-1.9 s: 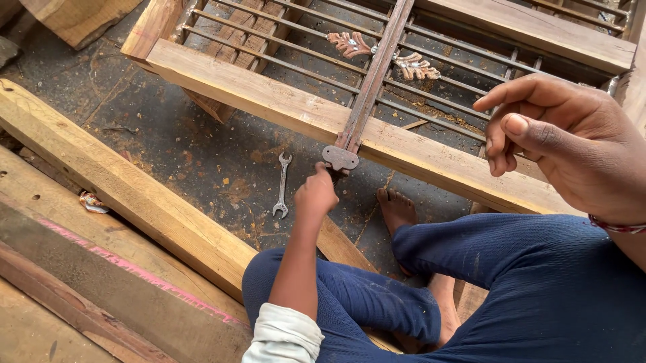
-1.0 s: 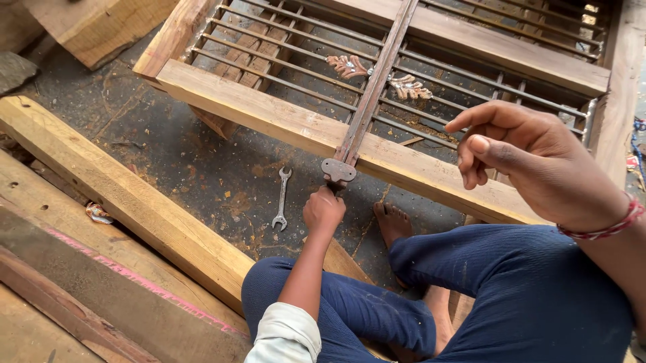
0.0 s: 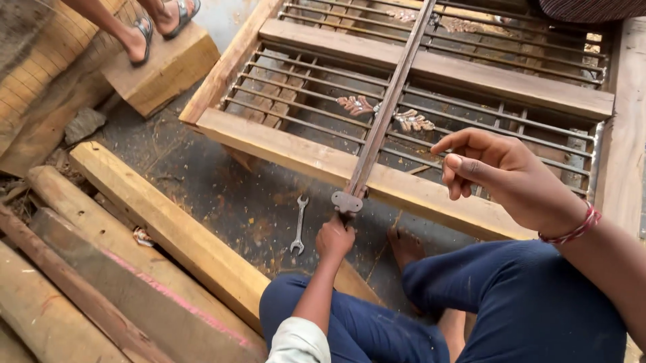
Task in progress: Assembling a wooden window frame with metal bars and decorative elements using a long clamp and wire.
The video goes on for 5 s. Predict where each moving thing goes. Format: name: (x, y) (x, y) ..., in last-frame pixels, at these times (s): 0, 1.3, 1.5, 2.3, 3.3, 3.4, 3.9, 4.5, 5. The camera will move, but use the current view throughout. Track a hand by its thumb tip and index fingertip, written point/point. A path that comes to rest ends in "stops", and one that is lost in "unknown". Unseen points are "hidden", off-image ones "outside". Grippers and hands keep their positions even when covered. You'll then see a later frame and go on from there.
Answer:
dark metal screw handle of the bar clamp: (343, 219) (340, 233) (342, 229) (344, 234) (345, 231) (347, 228) (343, 233) (341, 233) (337, 236)
left hand: (350, 227)/(343, 220) (347, 243)/(334, 227) (347, 235)/(335, 221) (352, 238)/(333, 219) (347, 242)/(329, 215) (351, 240)/(317, 201) (342, 235)/(334, 215) (342, 237)/(332, 219) (345, 233)/(327, 222)
right hand: (455, 160)/(434, 154) (447, 156)/(431, 149) (446, 159)/(430, 152) (438, 167)/(424, 162) (443, 172)/(429, 166) (443, 174)/(428, 168) (441, 174)/(425, 170) (440, 178)/(423, 173) (434, 184)/(416, 179)

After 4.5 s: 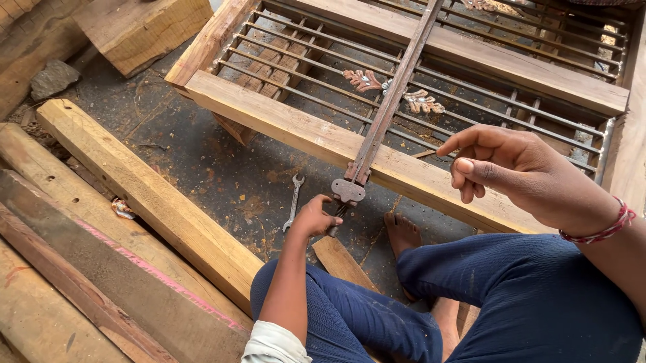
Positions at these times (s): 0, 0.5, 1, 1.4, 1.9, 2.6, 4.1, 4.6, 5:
left hand: (340, 220)/(330, 200) (343, 215)/(325, 203) (334, 220)/(333, 212) (332, 228)/(328, 208) (338, 227)/(335, 216) (340, 231)/(335, 213) (352, 232)/(329, 207) (341, 233)/(320, 199) (339, 232)/(314, 194)
right hand: (467, 162)/(444, 156) (458, 169)/(435, 162) (447, 149)/(434, 144) (446, 151)/(434, 146) (446, 157)/(433, 150) (448, 161)/(434, 154) (449, 179)/(426, 172) (451, 178)/(432, 166) (454, 177)/(438, 164)

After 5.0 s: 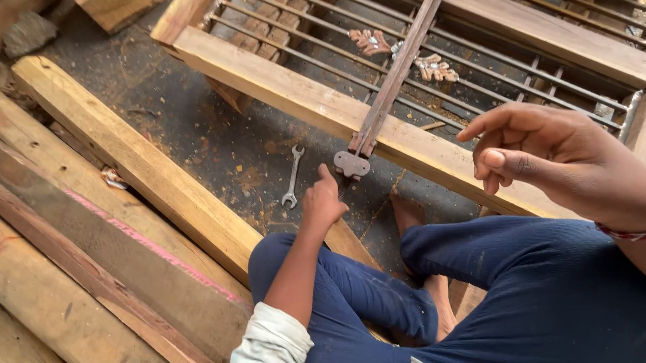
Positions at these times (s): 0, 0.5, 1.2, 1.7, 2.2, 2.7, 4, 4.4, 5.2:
left hand: (345, 209)/(318, 169) (358, 204)/(336, 181) (354, 185)/(339, 176) stops
right hand: (490, 157)/(468, 141) (484, 159)/(464, 144) (488, 156)/(463, 142) (484, 149)/(460, 141) (479, 148)/(457, 142) (475, 142)/(453, 137) (467, 130)/(452, 125) (468, 128)/(451, 125) (475, 132)/(450, 127)

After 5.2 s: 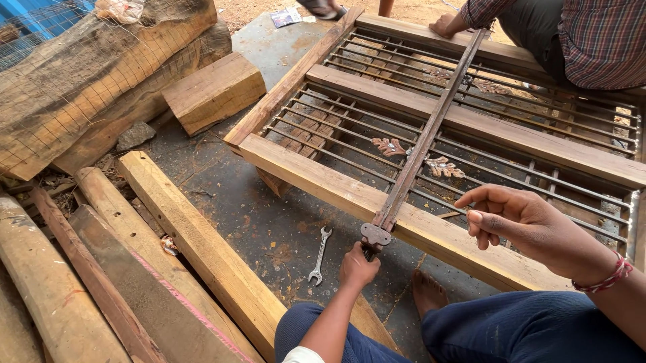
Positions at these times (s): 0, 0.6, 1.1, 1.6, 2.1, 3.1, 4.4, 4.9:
dark metal screw handle of the bar clamp: (369, 252) (371, 250) (372, 251) (371, 248) (367, 247) (361, 259) (359, 253) (354, 250)
left hand: (377, 259)/(366, 249) (378, 259)/(367, 249) (380, 259)/(369, 249) (381, 267)/(360, 250) (375, 264)/(363, 258) (360, 251)/(367, 258) (354, 250)/(347, 253) (361, 258)/(350, 255)
right hand: (476, 214)/(459, 210) (481, 215)/(464, 210) (483, 217)/(465, 213) (477, 218)/(462, 215) (472, 221)/(456, 215) (479, 225)/(467, 215) (464, 233)/(445, 222) (458, 247)/(437, 225)

